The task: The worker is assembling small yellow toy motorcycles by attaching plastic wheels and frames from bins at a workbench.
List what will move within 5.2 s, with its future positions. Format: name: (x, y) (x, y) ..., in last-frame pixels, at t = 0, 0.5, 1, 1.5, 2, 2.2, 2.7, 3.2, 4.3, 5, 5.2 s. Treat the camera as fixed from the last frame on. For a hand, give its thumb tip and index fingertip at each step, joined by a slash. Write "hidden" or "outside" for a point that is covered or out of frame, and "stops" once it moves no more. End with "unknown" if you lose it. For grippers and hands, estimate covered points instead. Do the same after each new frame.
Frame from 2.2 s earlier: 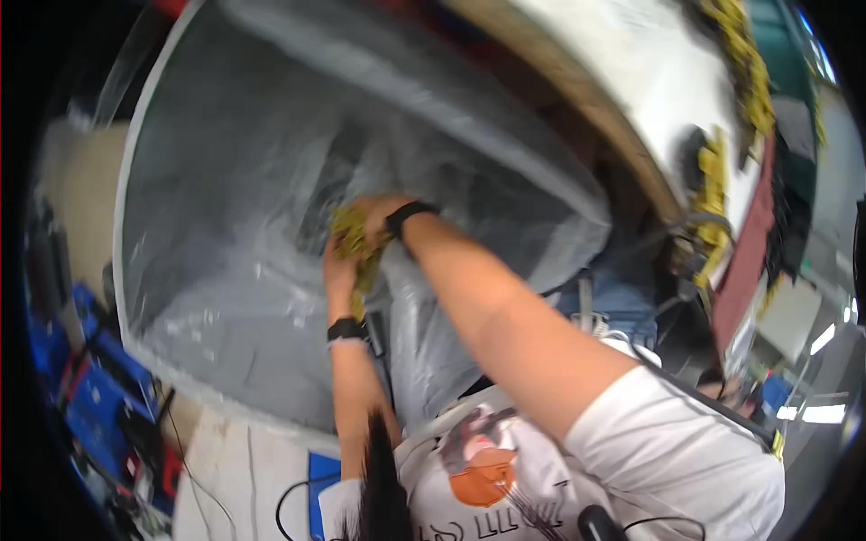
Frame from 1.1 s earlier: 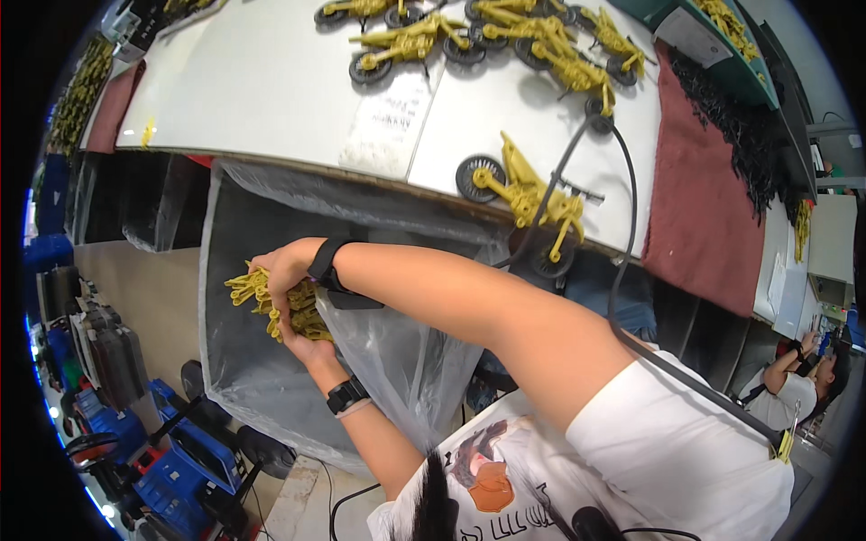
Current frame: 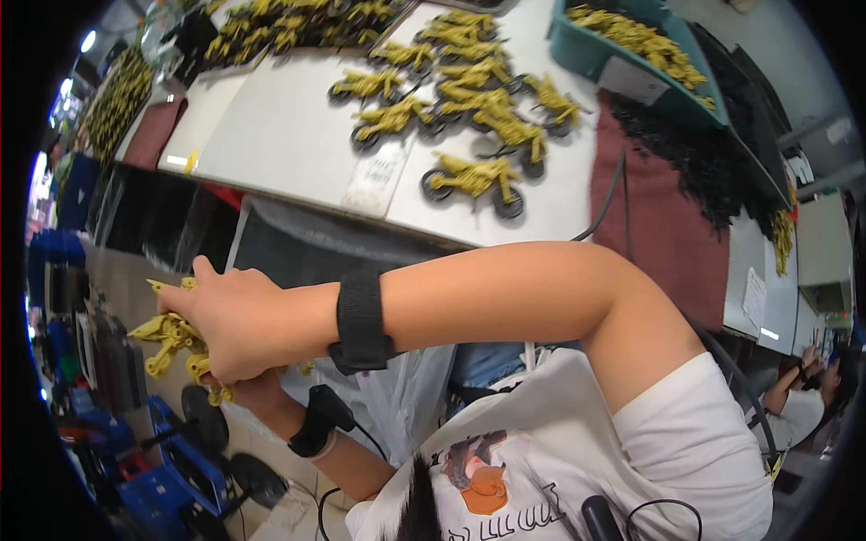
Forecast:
bunch of yellow plastic frame parts: (183, 341) outside (645, 36) (673, 43) hidden hidden hidden hidden hidden hidden hidden
yellow motorcycle frame piece: hidden hidden hidden hidden hidden (369, 317) (369, 317) (334, 306) (711, 367) hidden hidden
left hand: (200, 376)/(208, 327) outside (669, 26)/(645, 10) outside (383, 327)/(381, 314) (427, 326)/(418, 309) (406, 340)/(397, 327) (355, 319)/(349, 310) (590, 387)/(621, 358) (363, 339)/(356, 337) (386, 325)/(383, 326)
right hand: (227, 371)/(177, 310) outside (667, 76)/(675, 37) (735, 120)/(719, 80) (650, 330)/(622, 277) (635, 327)/(615, 273) (639, 323)/(633, 283) (685, 366)/(675, 331) (707, 377)/(715, 359) (697, 71)/(687, 42) (741, 132)/(725, 104)

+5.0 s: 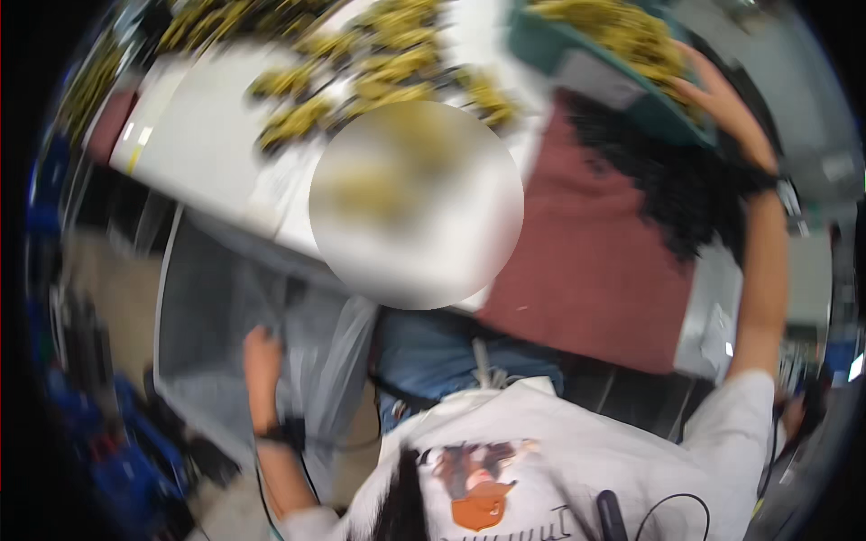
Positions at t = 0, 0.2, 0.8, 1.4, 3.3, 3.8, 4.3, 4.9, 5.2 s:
grey bin with clear liner: (264, 331) (264, 331) (244, 339) (222, 412) (413, 501) (377, 470) stops
clear plastic bag around yellow parts: hidden hidden hidden hidden (293, 386) (295, 343) (324, 325) (300, 327) (303, 335)
left hand: (284, 344)/(279, 341) (317, 325)/(315, 326) (299, 318)/(295, 317) (274, 446)/(265, 432) (425, 522)/(429, 526) (301, 336)/(294, 315) (359, 427)/(359, 417) (303, 351)/(287, 342) (232, 344)/(226, 344)
right hand: (677, 79)/(670, 46) (720, 157)/(705, 121) (498, 451)/(468, 412) (355, 326)/(357, 327) (366, 381)/(361, 376) (380, 362)/(373, 356) (369, 334)/(363, 333) (366, 331)/(360, 330) (359, 328)/(353, 329)

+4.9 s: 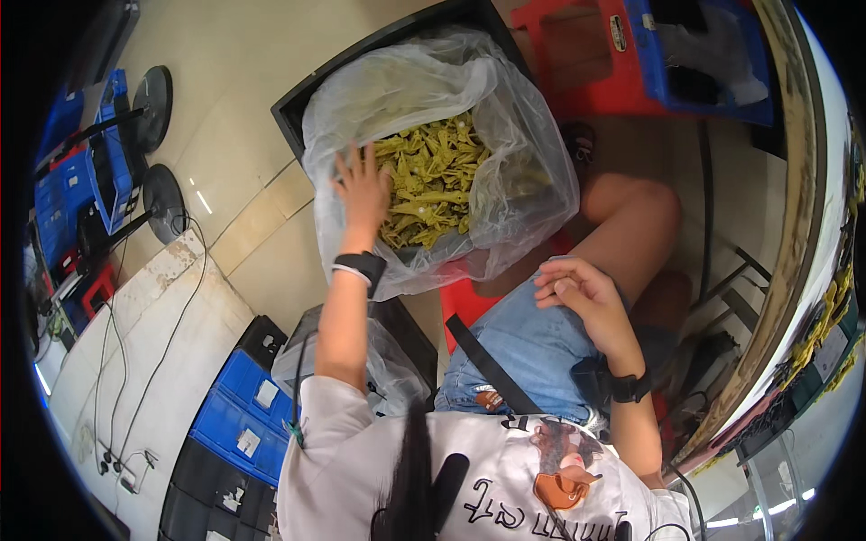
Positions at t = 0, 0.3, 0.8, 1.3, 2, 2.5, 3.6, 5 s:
dark bin of yellow parts: (426, 156) (426, 156) (426, 156) (426, 156) (426, 156) (426, 156) (431, 131) (419, 121)
clear plastic bag around yellow parts: (436, 162) (417, 160) (437, 138) (442, 122) (421, 141) (432, 139) (428, 136) (413, 101)
left hand: (387, 169)/(374, 142) (291, 92)/(281, 85) (350, 139)/(347, 127) (489, 10)/outside (593, 196)/(585, 173) (547, 204)/(557, 188) (539, 244)/(542, 244) (312, 96)/(301, 84)
right hand: (558, 285)/(544, 268) (559, 280)/(541, 264) (558, 277)/(539, 260) (561, 279)/(541, 263) (571, 279)/(550, 262) (593, 290)/(572, 271) (583, 280)/(559, 266) (569, 271)/(542, 255)

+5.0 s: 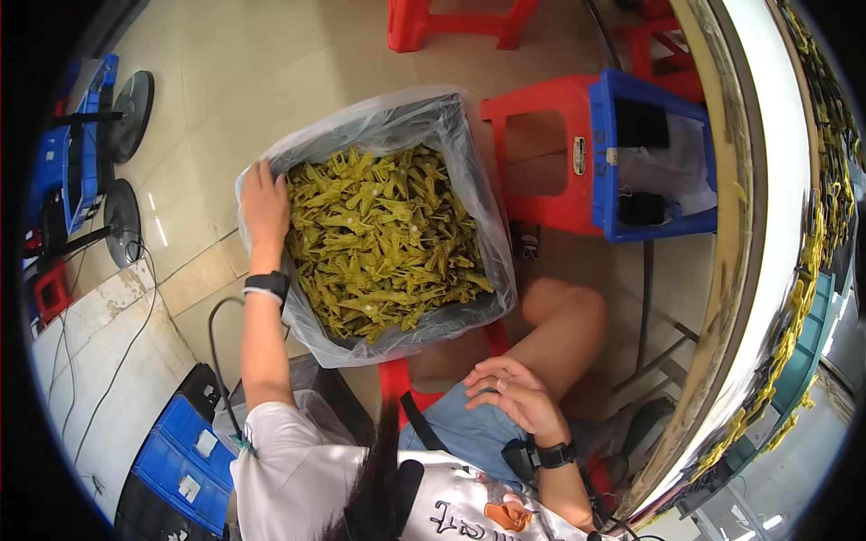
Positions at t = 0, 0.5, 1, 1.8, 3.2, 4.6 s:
grey bin with clear liner: (304, 403) (304, 403) hidden hidden (300, 436) (329, 464)
dark bin of yellow parts: (379, 233) (377, 235) (391, 232) (425, 278) stops
clear plastic bag around yellow parts: (379, 230) (376, 233) (393, 230) (425, 278) stops
left hand: (281, 176)/(272, 160) (240, 172)/(254, 167) (273, 269)/(281, 274) (262, 334)/(265, 331) (715, 347)/(703, 320) (734, 175)/(708, 152)

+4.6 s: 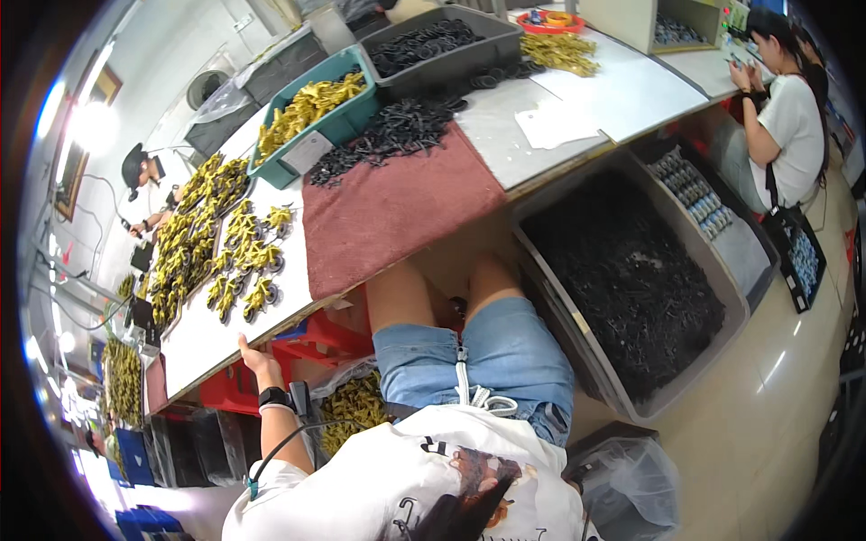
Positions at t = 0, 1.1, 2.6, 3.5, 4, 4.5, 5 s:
grey bin with clear liner: (625, 487) (641, 490) (710, 504) (710, 504) hidden hidden hidden
left hand: (237, 333)/(245, 328) (348, 189)/(347, 183) (473, 142)/(469, 138) (278, 338)/(287, 330) (304, 352)/(325, 358) (269, 213)/(272, 216) (254, 133)/(249, 135)
right hand: (608, 360)/(604, 364) (591, 488)/(595, 493) (602, 460)/(602, 459) (782, 229)/(779, 218) (456, 147)/(452, 139) (464, 147)/(455, 144) (484, 119)/(473, 113)

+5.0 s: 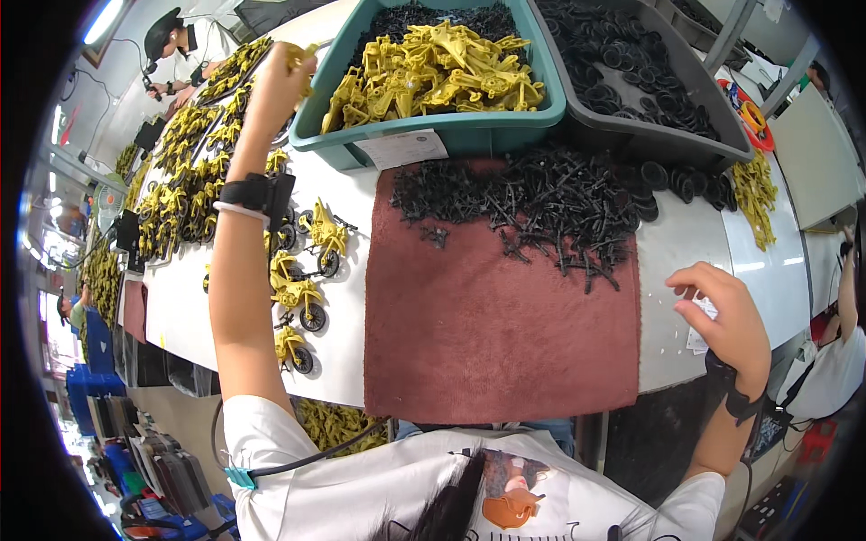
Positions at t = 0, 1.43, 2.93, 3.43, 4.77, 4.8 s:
yellow motorcycle frame half: (298, 65) (416, 364) (421, 369) stops
yellow motorcycle frame half: hidden (491, 323) (425, 325) stops
yellow motorcycle frame half: hidden hidden (397, 53) (483, 398) (508, 318) (507, 315)
yellow motorcycle frame half: hidden hidden (395, 63) (468, 398) (389, 384) (393, 384)
left hand: (314, 59)/(304, 57) (393, 357)/(389, 325) (435, 85)/(424, 49) (503, 449)/(502, 428) (356, 385)/(363, 364) (364, 386)/(365, 366)
right hand: (679, 313)/(674, 289) (502, 343)/(513, 325) (587, 374)/(590, 344) (503, 414)/(504, 398) (538, 339)/(539, 323) (536, 339)/(538, 321)

